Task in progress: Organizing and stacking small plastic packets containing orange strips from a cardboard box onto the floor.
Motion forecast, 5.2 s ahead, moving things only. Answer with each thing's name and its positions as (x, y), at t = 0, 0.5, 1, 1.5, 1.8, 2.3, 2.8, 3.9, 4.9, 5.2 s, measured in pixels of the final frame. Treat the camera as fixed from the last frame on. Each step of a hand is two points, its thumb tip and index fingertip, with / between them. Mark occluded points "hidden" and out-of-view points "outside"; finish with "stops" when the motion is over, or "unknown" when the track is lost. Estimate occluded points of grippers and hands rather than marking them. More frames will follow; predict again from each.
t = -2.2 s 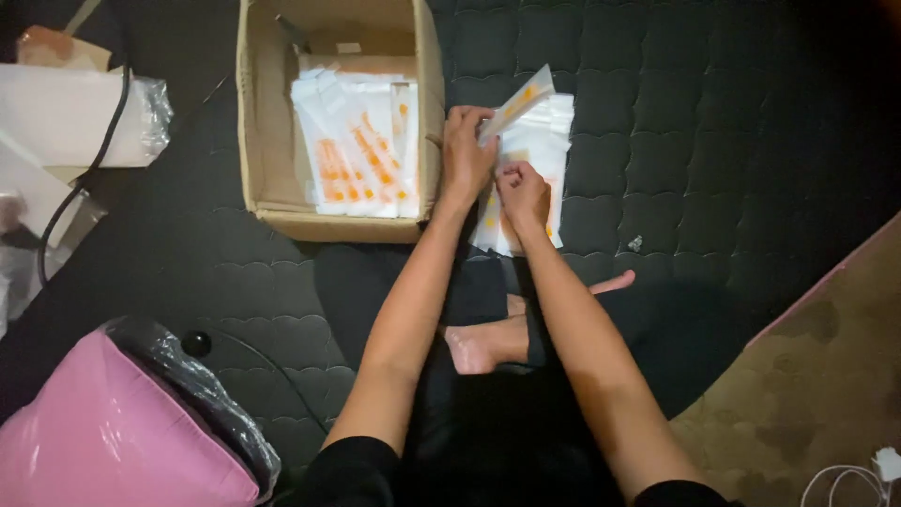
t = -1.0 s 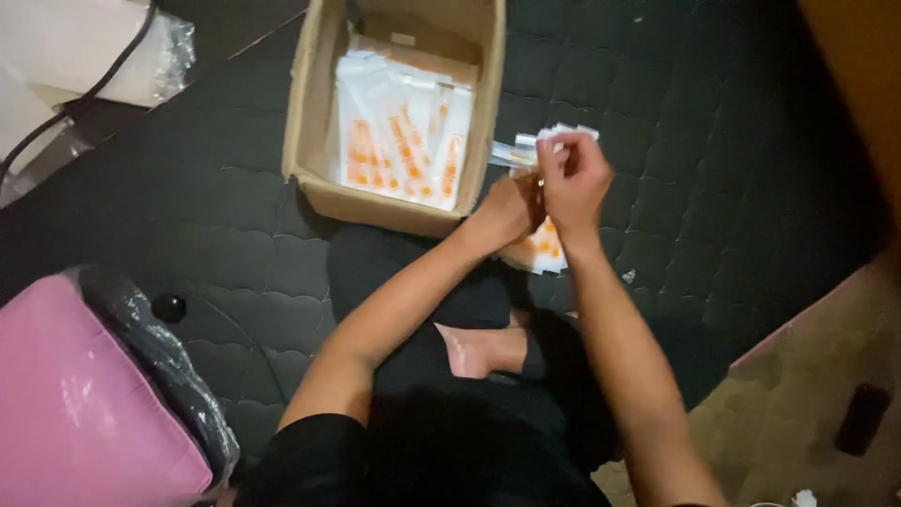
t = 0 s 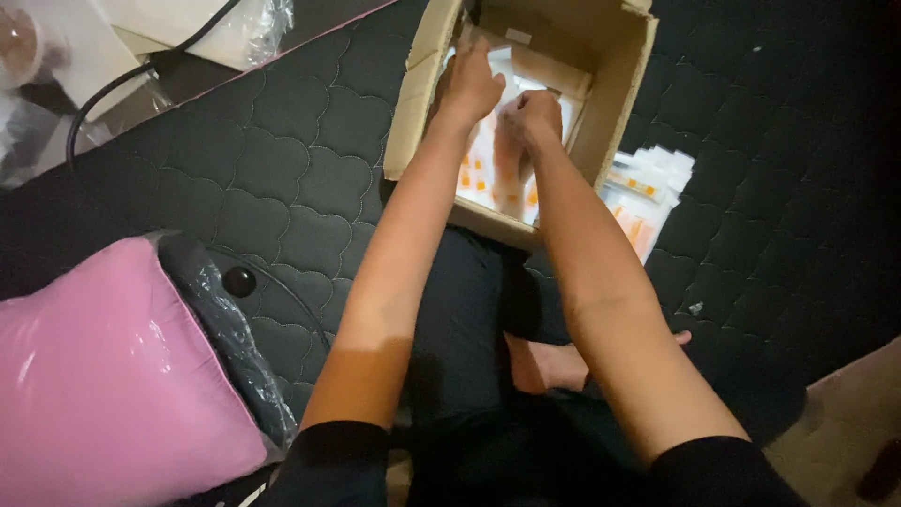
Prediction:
flat translucent plastic packet with orange print: hidden (529, 119) (612, 299) (648, 318) (639, 312) (638, 305) (653, 303) (668, 323) (671, 300) (669, 300)
left hand: (496, 73)/(492, 49) (520, 96)/(514, 96) (593, 281)/(582, 284) (603, 281)/(592, 285) (606, 283)/(597, 287) (602, 278)/(593, 280) (586, 292)/(585, 288) (720, 262)/(714, 257) (730, 235)/(719, 233) (727, 235)/(716, 232)
right hand: (515, 110)/(515, 117) (542, 127)/(543, 143) (623, 304)/(623, 300) (692, 348)/(695, 337) (683, 340)/(684, 327) (690, 331)/(690, 319) (712, 309)/(710, 308) (653, 322)/(652, 319) (622, 348)/(622, 346) (621, 349)/(620, 346)

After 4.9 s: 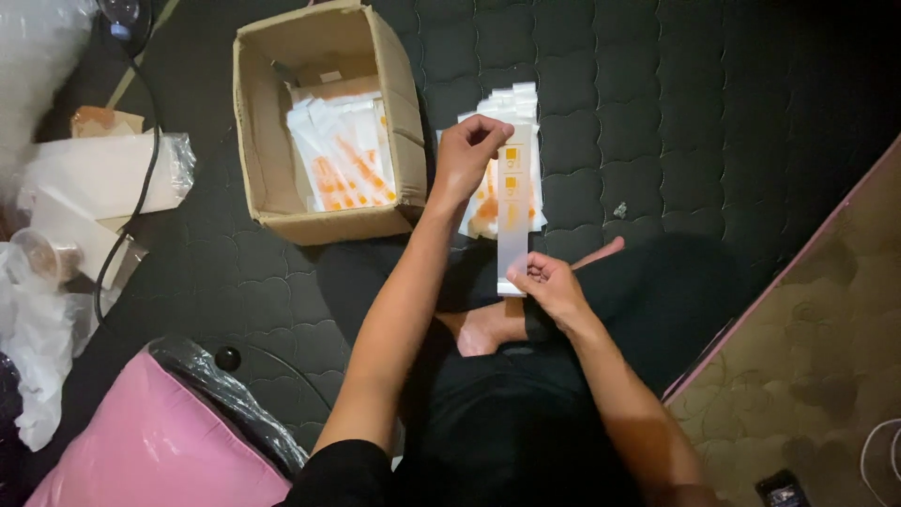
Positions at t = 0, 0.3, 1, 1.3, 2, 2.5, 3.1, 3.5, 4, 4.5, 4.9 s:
flat translucent plastic packet with orange print: (514, 210) (515, 211) (520, 204) (542, 212) (530, 223) (525, 223) (516, 220) (517, 220) (547, 225) (520, 209) (522, 214)
left hand: (510, 131)/(508, 133) (511, 132)/(509, 134) (468, 161)/(466, 155) (463, 200)/(462, 197) (489, 233)/(492, 233) (451, 228)/(453, 228) (443, 226)/(445, 226) (444, 227)/(445, 226) (501, 293)/(499, 287) (504, 202)/(501, 193) (519, 139)/(519, 143)
right hand: (507, 273)/(510, 272) (509, 274)/(511, 273) (562, 250)/(564, 249) (596, 228)/(603, 226) (506, 229)/(506, 238) (562, 216)/(567, 225) (584, 213)/(587, 219) (586, 211)/(589, 216) (577, 171)/(576, 168) (512, 189)/(517, 193) (515, 197)/(517, 200)

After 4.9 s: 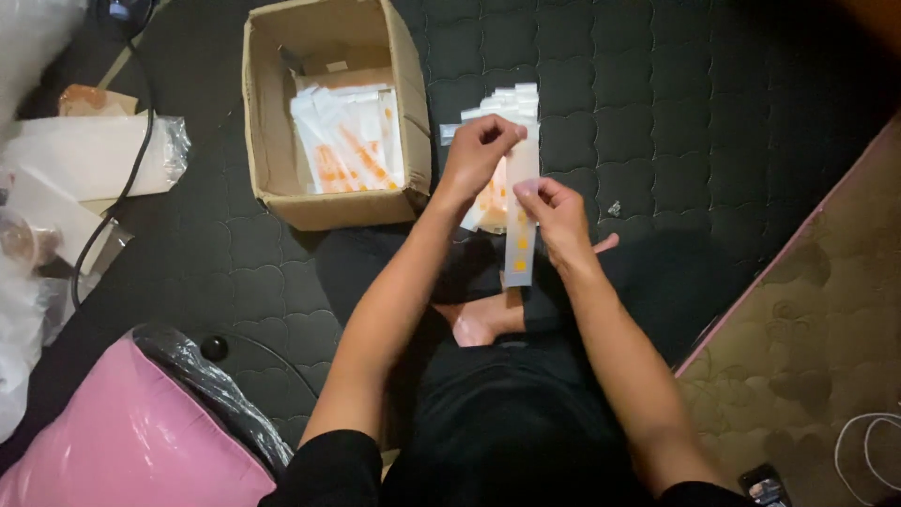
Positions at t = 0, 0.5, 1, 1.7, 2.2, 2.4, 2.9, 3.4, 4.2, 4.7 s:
flat translucent plastic packet with orange print: (522, 206) (510, 184) (512, 184) (512, 185) (506, 178) (507, 184) (514, 205) (544, 207) (520, 194) (516, 199)
left hand: (522, 132)/(521, 137) (507, 102)/(509, 108) (510, 107)/(514, 111) (512, 109)/(514, 116) (473, 108)/(474, 113) (442, 137)/(443, 142) (431, 207)/(431, 207) (537, 200)/(536, 177) (543, 133)/(541, 131) (513, 115)/(517, 119)
right hand: (516, 188)/(518, 192) (511, 257)/(511, 260) (512, 260)/(510, 261) (512, 261)/(509, 263) (536, 247)/(535, 245) (564, 230)/(564, 231) (588, 201)/(590, 204) (559, 205)/(564, 203) (524, 202)/(529, 203) (511, 229)/(508, 228)

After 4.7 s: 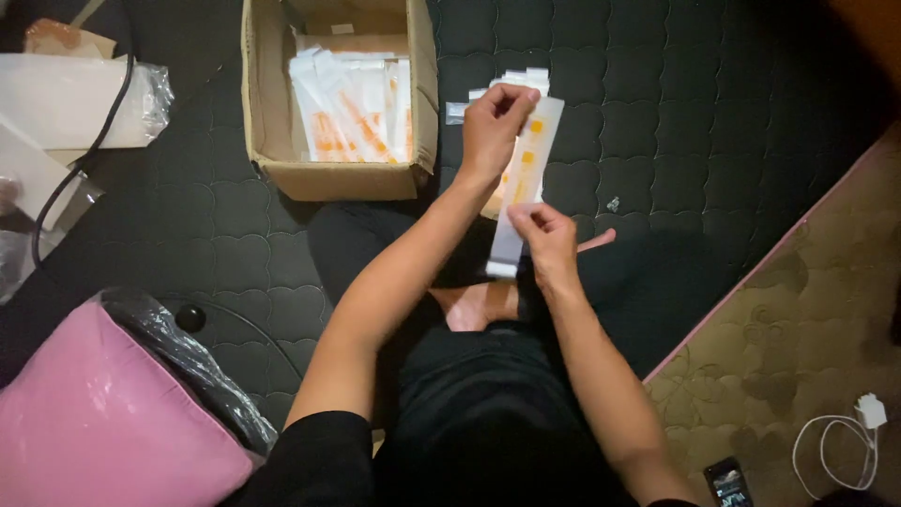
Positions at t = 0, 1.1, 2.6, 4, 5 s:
flat translucent plastic packet with orange print: (525, 186) (515, 179) (527, 203) (521, 180) (534, 216)
left hand: (533, 98)/(536, 102) (510, 91)/(513, 95) (529, 135)/(522, 140) (509, 108)/(505, 120) (500, 217)/(495, 218)
right hand: (515, 216)/(512, 215) (508, 259)/(503, 257) (585, 193)/(515, 198) (542, 257)/(528, 256) (514, 204)/(503, 197)

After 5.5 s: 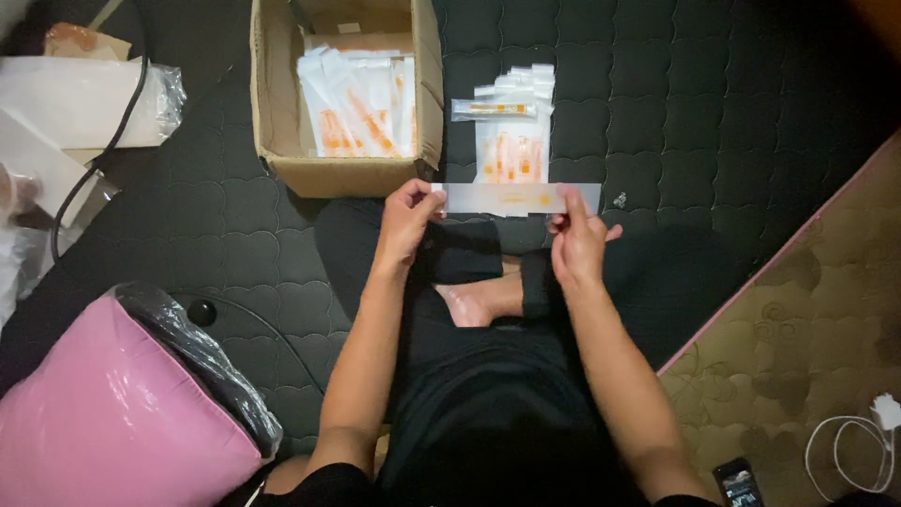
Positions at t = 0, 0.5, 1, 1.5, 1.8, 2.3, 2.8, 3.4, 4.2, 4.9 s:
flat translucent plastic packet with orange print: (515, 199) (509, 195) (529, 203) (547, 200) (533, 212) (538, 189) (533, 181) (532, 176) (561, 184) (540, 203)
left hand: (443, 197)/(441, 196) (436, 191)/(435, 192) (459, 229)/(459, 223) (524, 204)/(517, 179) (538, 161)/(535, 159) (543, 108)/(539, 114) (532, 96)/(531, 99) (524, 96)/(523, 98) (474, 174)/(476, 175) (483, 199)/(486, 199)
right hand: (574, 189)/(563, 190) (583, 189)/(573, 198) (594, 172)/(588, 174) (550, 164)/(553, 165) (528, 180)/(532, 180) (530, 205)/(525, 206) (527, 237)/(520, 233) (538, 231)/(532, 231) (607, 193)/(606, 195) (519, 192)/(520, 197)

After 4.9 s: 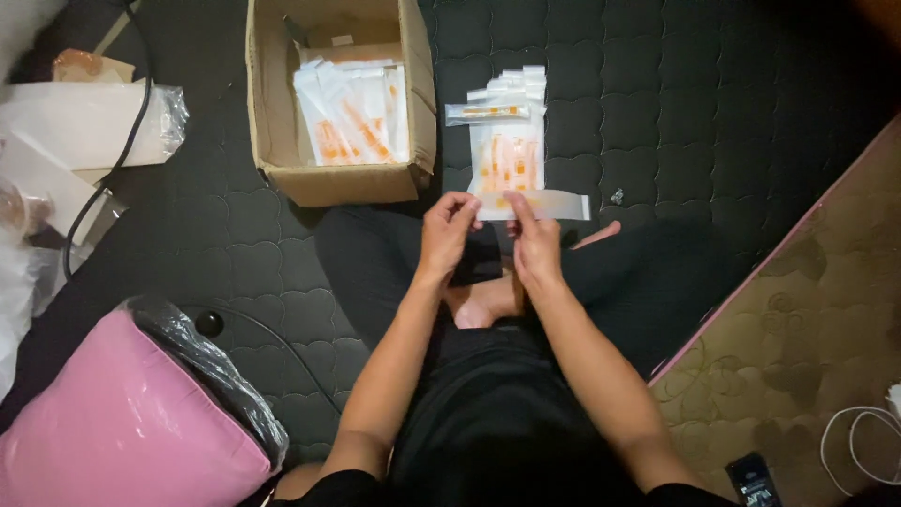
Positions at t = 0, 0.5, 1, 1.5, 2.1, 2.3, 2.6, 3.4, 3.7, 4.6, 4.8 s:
flat translucent plastic packet with orange print: (532, 206) (523, 196) (524, 198) (536, 203) (539, 207) (529, 196) (526, 200) (511, 170) (510, 171) (524, 195) (524, 195)
left hand: (476, 204)/(479, 203) (441, 198)/(443, 199) (443, 198)/(445, 197) (459, 229)/(460, 228) (518, 262)/(516, 239) (526, 186)/(521, 178) (521, 138)/(518, 145) (501, 105)/(500, 117) (500, 110)/(500, 121) (539, 159)/(528, 145) (544, 152)/(543, 151)
right hand: (511, 195)/(512, 200) (581, 188)/(577, 204) (585, 190)/(584, 208) (591, 179)/(586, 185) (542, 177)/(540, 182) (535, 188)/(532, 188) (525, 196)/(524, 197) (519, 252)/(513, 248) (520, 250)/(517, 240) (530, 181)/(529, 176) (527, 182)/(525, 174)

